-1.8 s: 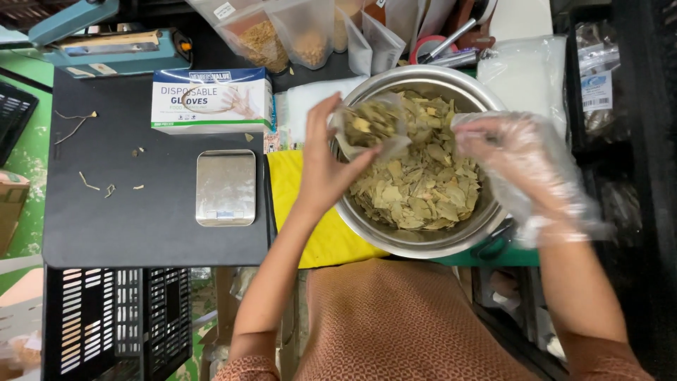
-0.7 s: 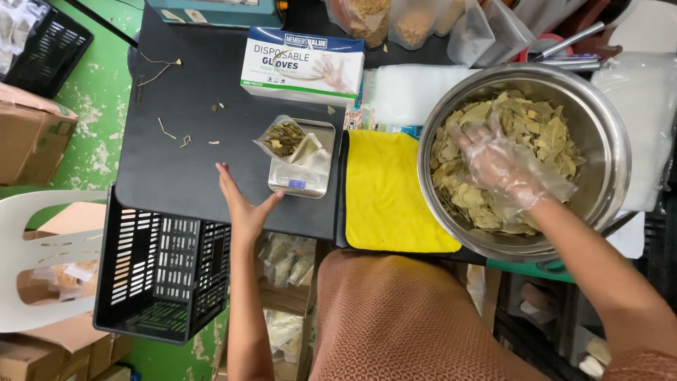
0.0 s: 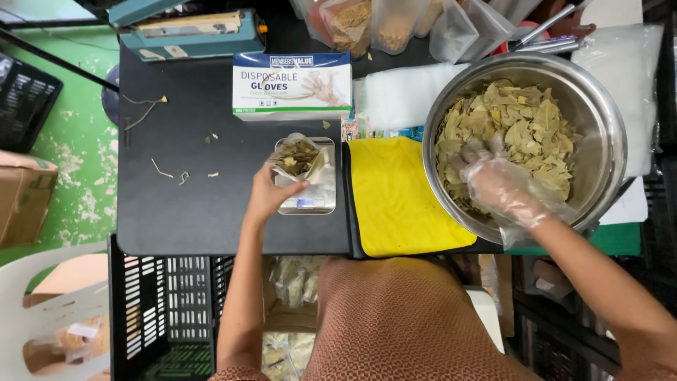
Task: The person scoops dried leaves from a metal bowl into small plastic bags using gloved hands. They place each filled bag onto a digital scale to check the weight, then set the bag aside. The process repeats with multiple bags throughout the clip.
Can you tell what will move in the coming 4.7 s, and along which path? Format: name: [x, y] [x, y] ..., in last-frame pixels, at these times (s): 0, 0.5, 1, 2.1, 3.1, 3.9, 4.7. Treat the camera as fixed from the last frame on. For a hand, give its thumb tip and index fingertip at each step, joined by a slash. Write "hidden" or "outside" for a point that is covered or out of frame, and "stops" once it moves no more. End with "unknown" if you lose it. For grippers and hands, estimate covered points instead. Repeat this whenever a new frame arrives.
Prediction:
small clear plastic pouch: [299, 162] [413, 175] [445, 161] [317, 167] [388, 171] [415, 180] [407, 177]
left hand: [311, 187]/[282, 151] [409, 197]/[406, 157] [421, 185]/[429, 145] [314, 198]/[273, 149] [390, 195]/[383, 153] [416, 201]/[421, 164] [410, 199]/[417, 159]
right hand: [452, 169]/[448, 166] [445, 168]/[441, 162] [524, 148]/[532, 146] [527, 168]/[532, 156] [416, 182]/[437, 142] [457, 174]/[443, 175] [476, 162]/[469, 167]

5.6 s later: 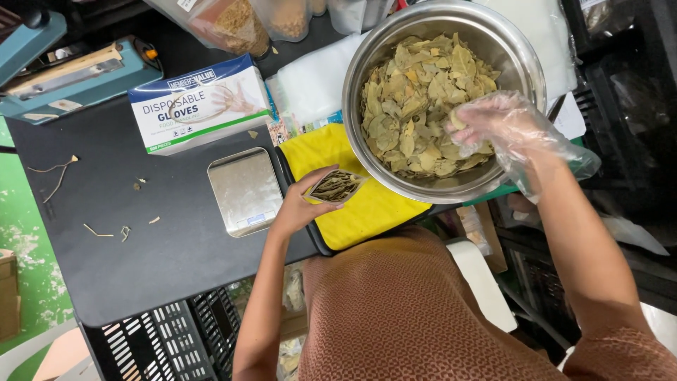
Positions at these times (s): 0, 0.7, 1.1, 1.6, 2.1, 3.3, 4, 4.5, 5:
small clear plastic pouch: [334, 187] [337, 188] [339, 188] [346, 192] [340, 219] [334, 224] [300, 279] hidden hidden
left hand: [344, 205]/[339, 164] [344, 206]/[339, 166] [349, 204]/[341, 167] [355, 208]/[349, 174] [360, 211]/[349, 203] [326, 195]/[325, 201] [277, 289]/[283, 283] [243, 190]/[236, 181] [295, 107]/[300, 107]
right hand: [466, 118]/[461, 124] [453, 126]/[443, 120] [348, 193]/[345, 186] [358, 182]/[340, 174] [365, 197]/[356, 203] [348, 181]/[352, 189] [313, 236]/[322, 235] [400, 148]/[400, 135] [429, 181]/[423, 178]

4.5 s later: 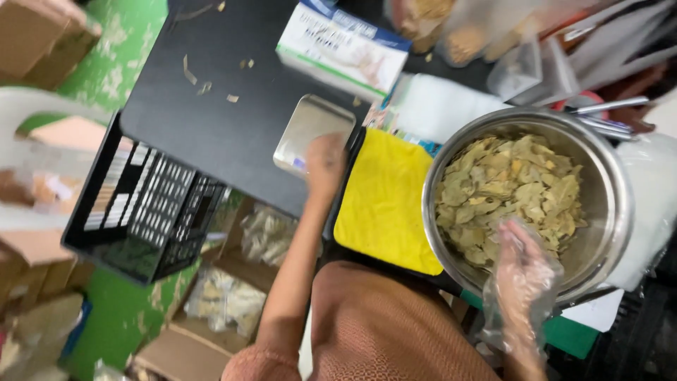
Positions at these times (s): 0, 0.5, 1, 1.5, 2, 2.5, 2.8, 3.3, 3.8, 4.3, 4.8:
small clear plastic pouch: hidden [439, 110] [496, 200] [510, 234] [444, 208] [445, 195] [415, 190] [438, 223] [447, 221] [512, 292] [410, 254]
left hand: [340, 152]/[341, 141] [419, 124]/[423, 127] [451, 215]/[461, 183] [459, 223]/[458, 232] [472, 246]/[460, 255] [442, 216]/[427, 222] [446, 250]/[442, 253] [396, 194]/[387, 173] [385, 178]/[389, 180] [396, 238]/[402, 200] [422, 292]/[433, 231]
right hand: [508, 233]/[514, 223] [513, 279]/[505, 271] [520, 219]/[506, 221] [536, 242]/[566, 227] [478, 270]/[473, 269] [474, 231]/[475, 250] [449, 228]/[441, 225] [455, 250]/[461, 254] [479, 276]/[502, 299] outside [577, 242]/[592, 223]

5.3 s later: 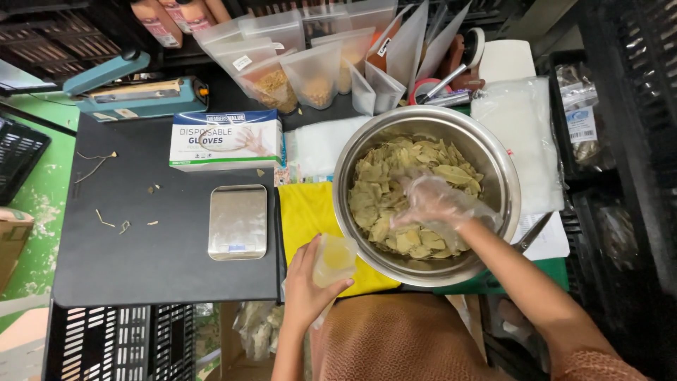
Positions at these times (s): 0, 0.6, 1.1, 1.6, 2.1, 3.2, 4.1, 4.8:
small clear plastic pouch: [329, 268] [329, 262] [328, 259] [301, 192] [322, 182] [331, 186] [332, 185] [347, 178]
handful of dried bay leaves: hidden hidden hidden hidden [393, 193] [397, 177] [392, 168] [405, 152]
left hand: [352, 280]/[321, 235] [354, 280]/[321, 230] [349, 276]/[316, 225] [340, 211]/[341, 155] [348, 206]/[374, 163] [360, 187]/[376, 157] [366, 203]/[360, 146] [389, 190]/[376, 130]
right hand: [390, 224]/[391, 175] [387, 189]/[391, 201] [428, 169]/[456, 172] [407, 188]/[427, 188] [389, 189]/[401, 187] [380, 182]/[390, 166] [382, 187]/[387, 163] [384, 175]/[387, 153]

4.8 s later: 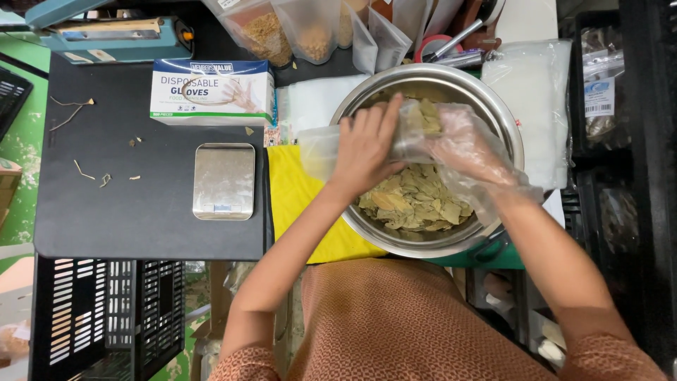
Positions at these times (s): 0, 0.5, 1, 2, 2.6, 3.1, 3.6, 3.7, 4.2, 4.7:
small clear plastic pouch: [358, 145] [388, 123] [397, 122] [309, 148] [293, 175] [300, 176] [284, 182] [285, 180] [288, 184] [289, 190]
handful of dried bay leaves: [425, 120] [431, 100] [433, 108] [296, 148] [283, 177] [288, 177] [271, 185] [272, 182] [277, 187] [279, 193]
left hand: [402, 161]/[395, 93] [435, 146]/[390, 82] [436, 139]/[397, 83] [339, 169]/[272, 105] [320, 194]/[256, 141] [325, 195]/[262, 140] [310, 199]/[243, 147] [311, 198]/[244, 148] [313, 203]/[247, 152] [315, 207]/[251, 159]
right hand: [400, 144]/[404, 120] [418, 108]/[431, 96] [439, 107]/[443, 95] [412, 166]/[447, 132] [394, 193]/[425, 161] [388, 181]/[411, 177] [412, 167]/[427, 159] [414, 170]/[431, 163] [435, 152]/[444, 139] [387, 165]/[393, 184]

